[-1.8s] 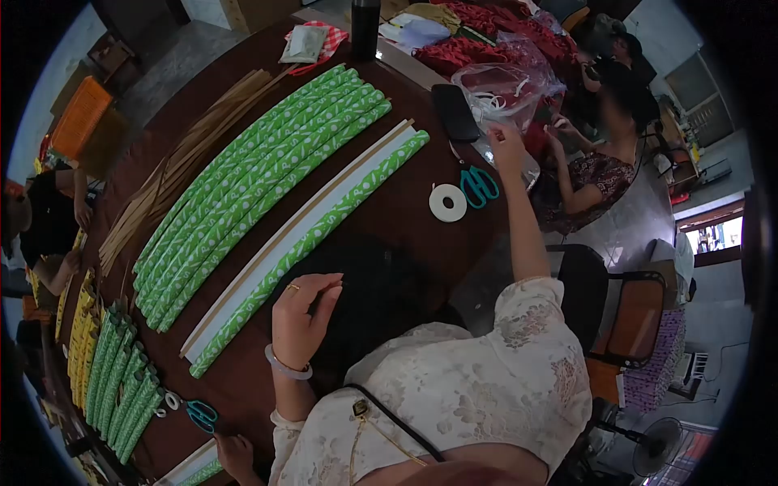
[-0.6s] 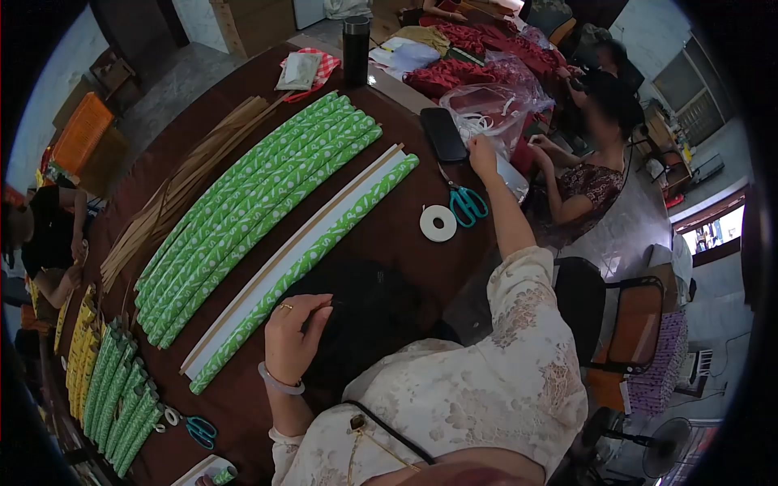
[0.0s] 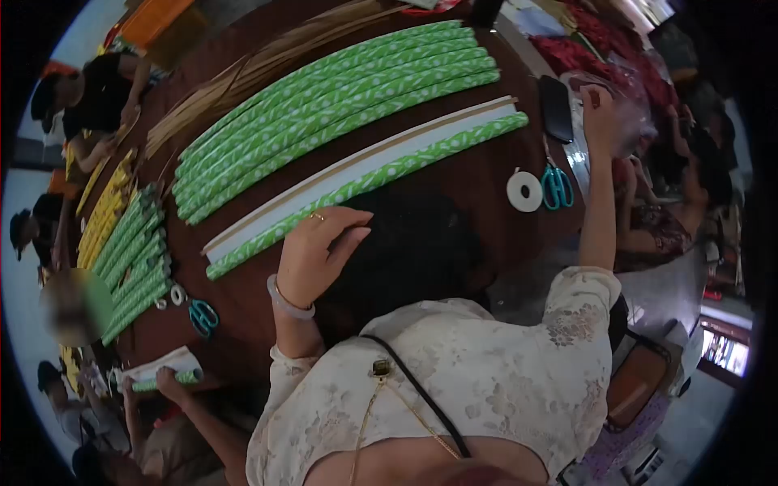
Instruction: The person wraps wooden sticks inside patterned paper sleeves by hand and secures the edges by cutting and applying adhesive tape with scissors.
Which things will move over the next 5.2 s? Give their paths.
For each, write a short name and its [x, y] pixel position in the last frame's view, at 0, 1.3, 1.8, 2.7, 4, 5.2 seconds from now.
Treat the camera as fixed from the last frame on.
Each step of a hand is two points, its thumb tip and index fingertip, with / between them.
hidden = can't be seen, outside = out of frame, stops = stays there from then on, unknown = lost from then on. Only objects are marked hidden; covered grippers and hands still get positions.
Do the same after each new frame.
green patterned paper sleeve: [359, 185] [336, 199] [333, 201] [309, 215] [333, 200] [353, 191]
left hand: [364, 233]/[365, 220] [265, 250]/[254, 237] [263, 252]/[255, 236] [270, 256]/[255, 240] [261, 251]/[250, 236] [263, 251]/[255, 236]
right hand: [584, 90]/[587, 88] [457, 154]/[450, 134] [462, 155]/[452, 135] [445, 137]/[435, 120] [447, 159]/[437, 136] [421, 170]/[406, 156]

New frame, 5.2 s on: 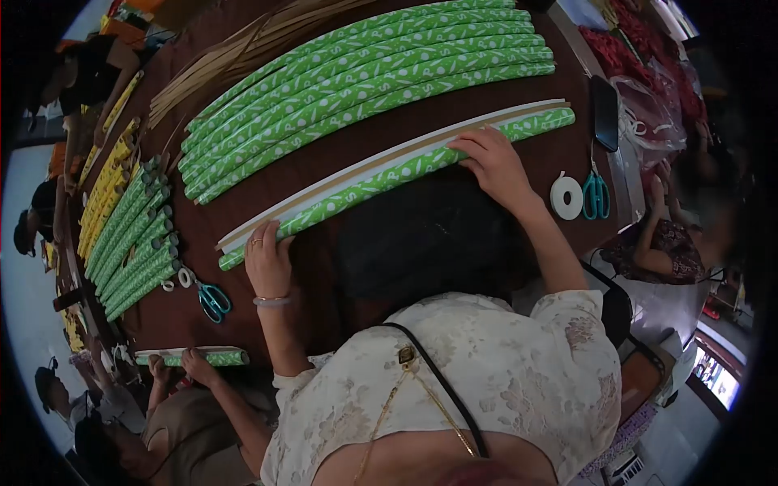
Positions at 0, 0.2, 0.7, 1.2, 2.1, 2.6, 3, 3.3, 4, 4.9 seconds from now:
green patterned paper sleeve: [391, 177] [385, 180] [380, 181] [369, 185] [339, 182] [337, 171] [331, 157] [322, 166] [329, 161] [344, 154]
left hand: [285, 237]/[275, 221] [286, 241]/[276, 223] [282, 235]/[272, 223] [288, 235]/[270, 216] [282, 220]/[268, 207] [285, 207]/[267, 194] [270, 185]/[260, 181] stops
right hand: [468, 162]/[455, 145] [468, 161]/[453, 144] [466, 161]/[457, 144] [463, 160]/[454, 139] [455, 146]/[443, 127] [449, 132]/[435, 119] [444, 117]/[426, 105] [394, 146]/[365, 132] [398, 155]/[361, 162] [420, 161]/[395, 134]

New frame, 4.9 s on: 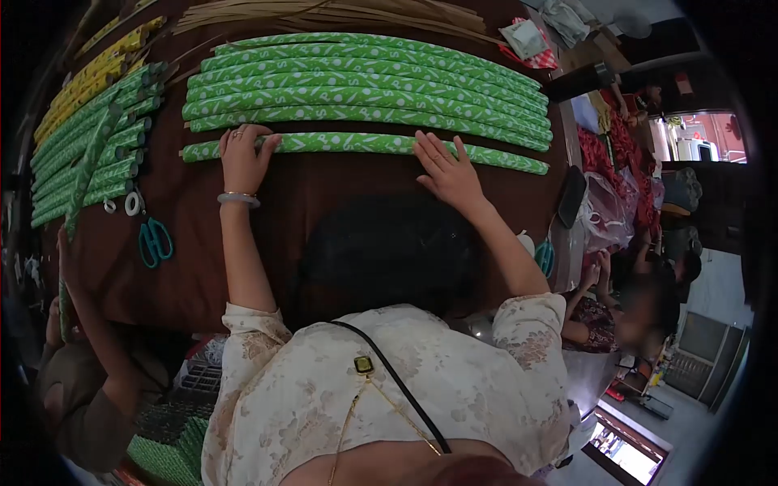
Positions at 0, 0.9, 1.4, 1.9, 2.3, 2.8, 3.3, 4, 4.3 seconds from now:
green patterned paper sleeve: [362, 143] [377, 143] stops
right hand: [419, 178]/[413, 146] [461, 171]/[478, 144] [495, 172]/[514, 152] [481, 178]/[498, 162] [502, 152]/[493, 172] [493, 153]/[486, 167] [496, 155]/[483, 170] [549, 162]/[532, 171] [545, 156]/[537, 169]

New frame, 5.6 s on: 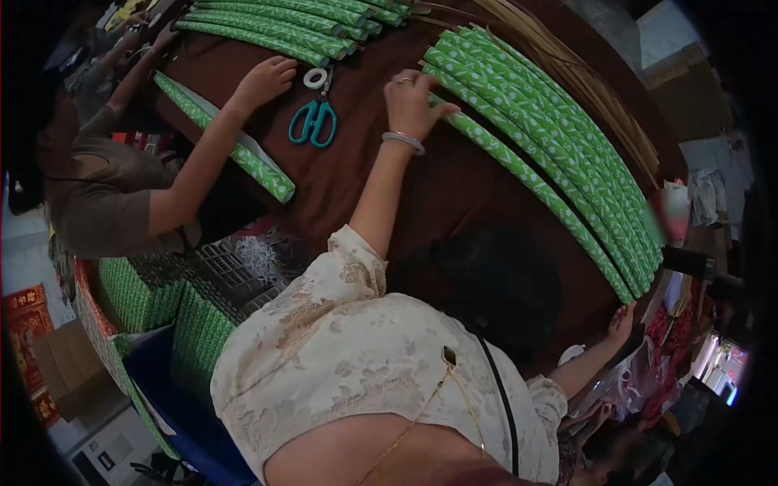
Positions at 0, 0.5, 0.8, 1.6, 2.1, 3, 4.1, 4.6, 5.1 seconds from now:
green patterned paper sleeve: [545, 194] [541, 185] [540, 185] [563, 159] stops
green patterned paper sleeve: hidden hidden hidden hidden hidden hidden hidden [226, 370] [362, 400]
left hand: [453, 104]/[436, 84] [428, 91]/[400, 81] [436, 100]/[403, 83] [466, 45]/[437, 35] [377, 236]/[374, 218] [383, 233]/[378, 217] [281, 390]/[278, 385] [234, 366]/[222, 359] [489, 373]/[502, 370]
right hand: [636, 302]/[625, 308] [635, 303]/[625, 307] [634, 302]/[625, 305] [662, 278]/[653, 278] [579, 347]/[578, 341] [505, 111]/[507, 85] [350, 297]/[329, 277] [426, 308]/[407, 286] [493, 406]/[487, 414]

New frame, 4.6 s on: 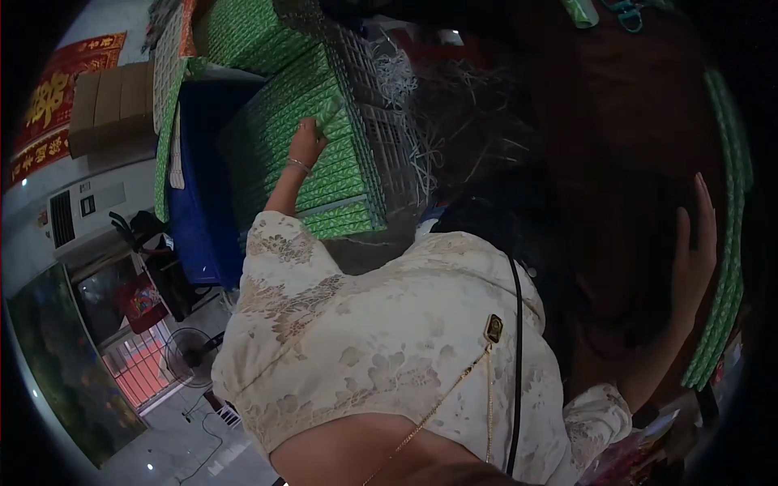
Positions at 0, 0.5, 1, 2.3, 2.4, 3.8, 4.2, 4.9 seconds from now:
green patterned paper sleeve: [310, 136] [586, 101] [691, 204] [680, 227] [680, 227] [678, 219] [683, 229] [679, 228]
left hand: [323, 138]/[315, 122] [719, 306]/[735, 306] [682, 373]/[689, 383] [693, 217]/[701, 225] [693, 219]/[702, 226] [675, 132]/[691, 139] stops
right hand: [684, 211]/[692, 177] [692, 348]/[710, 345] [673, 407]/[683, 405] [647, 397]/[636, 422] [651, 393]/[644, 419] [671, 327]/[682, 328] [649, 402]/[649, 405] [633, 389]/[625, 394]

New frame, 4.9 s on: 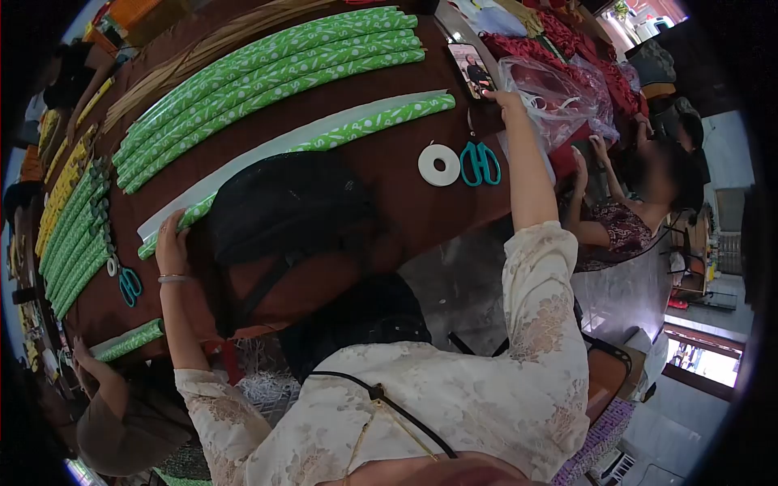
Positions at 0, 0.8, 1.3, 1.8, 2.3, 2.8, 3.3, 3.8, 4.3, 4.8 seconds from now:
white tape roll: [439, 165] [439, 165] [439, 165] [439, 165] [439, 165] [439, 165] [436, 165] [429, 165] [428, 206] [363, 229]
right hand: [482, 92]/[493, 96] [479, 91]/[466, 79] [494, 95]/[484, 80] [496, 104]/[480, 93] [502, 111]/[492, 94] [502, 120]/[500, 108] [435, 198]/[446, 173] [443, 187]/[441, 177] [460, 200]/[434, 196] [380, 240]/[357, 249]

